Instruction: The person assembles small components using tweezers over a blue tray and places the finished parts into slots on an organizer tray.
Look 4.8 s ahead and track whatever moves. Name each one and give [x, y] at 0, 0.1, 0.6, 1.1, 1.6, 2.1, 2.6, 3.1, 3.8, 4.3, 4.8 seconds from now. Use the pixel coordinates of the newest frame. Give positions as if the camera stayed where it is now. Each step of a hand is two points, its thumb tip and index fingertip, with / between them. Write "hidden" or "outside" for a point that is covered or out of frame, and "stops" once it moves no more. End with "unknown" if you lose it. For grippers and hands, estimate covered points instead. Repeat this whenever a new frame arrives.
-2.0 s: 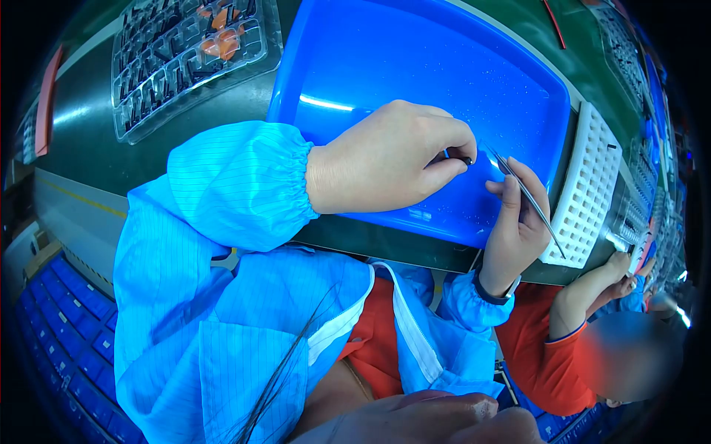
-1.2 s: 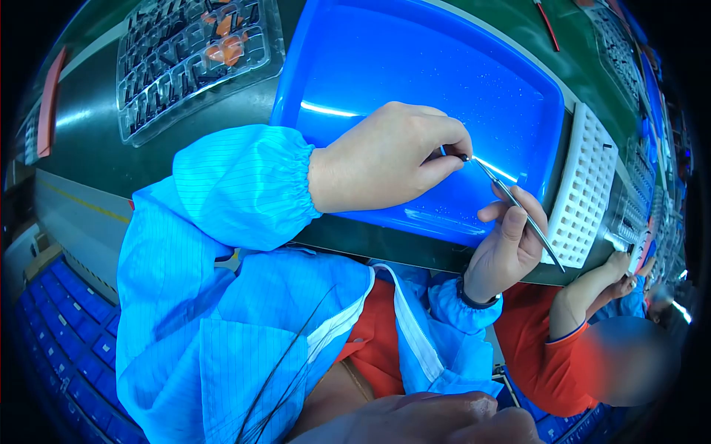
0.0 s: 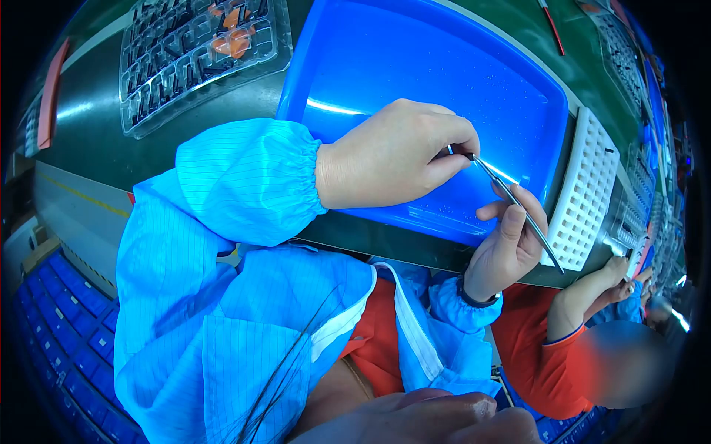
metal tweezers: [521, 210] [521, 209] [522, 211] [547, 232] [544, 268] [552, 270] [551, 269] [548, 263] [552, 252] [543, 249] [528, 229]
small black component: [467, 155] [466, 155] [466, 155] [481, 151] [600, 180] [612, 151] [607, 143] stops
left hand: [460, 162]/[464, 153] [461, 162]/[465, 154] [460, 162]/[466, 154] [472, 161]/[485, 148] [596, 169]/[599, 159] [613, 145]/[612, 138] [602, 141]/[600, 135] [578, 93]/[575, 79] [162, 83]/[163, 71] [198, 74]/[196, 68] [306, 64]/[311, 46]
right hand: [517, 206]/[516, 184] [519, 207]/[517, 185] [518, 206]/[515, 184] [548, 235]/[543, 207] [543, 264]/[540, 243] [552, 273]/[550, 251] [551, 271]/[548, 253] [552, 270]/[546, 249] [557, 263]/[555, 234] [546, 247]/[542, 219] [532, 231]/[529, 206]

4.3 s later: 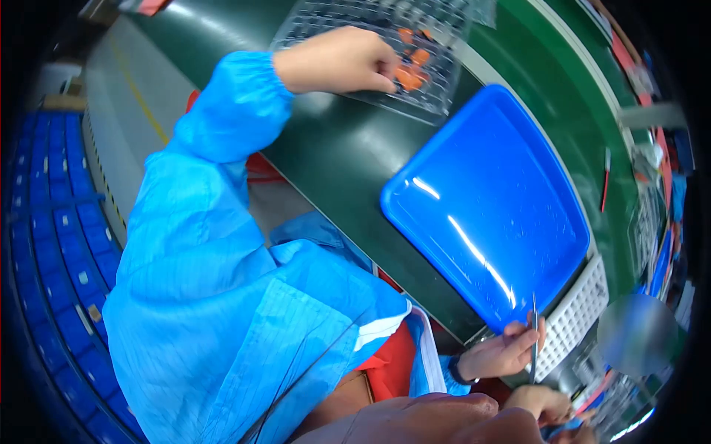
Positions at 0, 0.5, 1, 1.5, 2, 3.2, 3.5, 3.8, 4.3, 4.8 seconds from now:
metal tweezers: [534, 337] [531, 320] [528, 323] [548, 348] hidden [541, 322] [545, 328] [546, 314] [536, 292] [533, 287]
small black component: hidden [490, 158] hidden hidden hidden [525, 237] [537, 253] [534, 248] [518, 233] [518, 230]
left hand: [386, 83]/[383, 76] [483, 151]/[491, 142] [497, 246]/[502, 247] [515, 253]/[520, 256] [516, 240]/[523, 245] [520, 238]/[527, 232] [532, 250]/[541, 249] [528, 246]/[535, 243] [513, 232]/[518, 229] [513, 229]/[517, 223]
right hand: [538, 336]/[541, 318] [533, 321]/[537, 305] [528, 313]/[531, 300] [549, 342]/[559, 324] [563, 416]/[587, 392] [537, 302]/[534, 296] [537, 304]/[539, 297] [540, 291]/[544, 283] [525, 272]/[530, 263] [520, 268]/[527, 257]

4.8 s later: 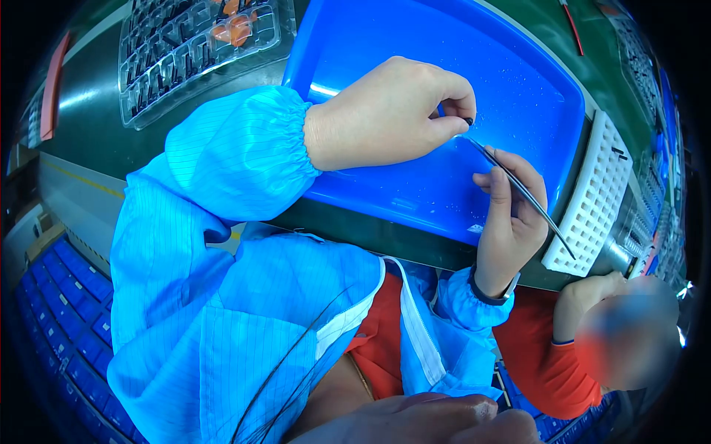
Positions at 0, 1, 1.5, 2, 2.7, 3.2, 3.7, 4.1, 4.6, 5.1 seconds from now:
metal tweezers: [524, 192] [540, 202] [542, 194] stops
small black component: [468, 121] [475, 123] [480, 131] [482, 131] [486, 136] stops
left hand: [459, 124]/[463, 112] [463, 126]/[471, 115] [471, 134]/[481, 125] [472, 136]/[481, 126] stops
right hand: [495, 171]/[499, 154] [516, 182]/[521, 162] [536, 191]/[536, 160] unknown

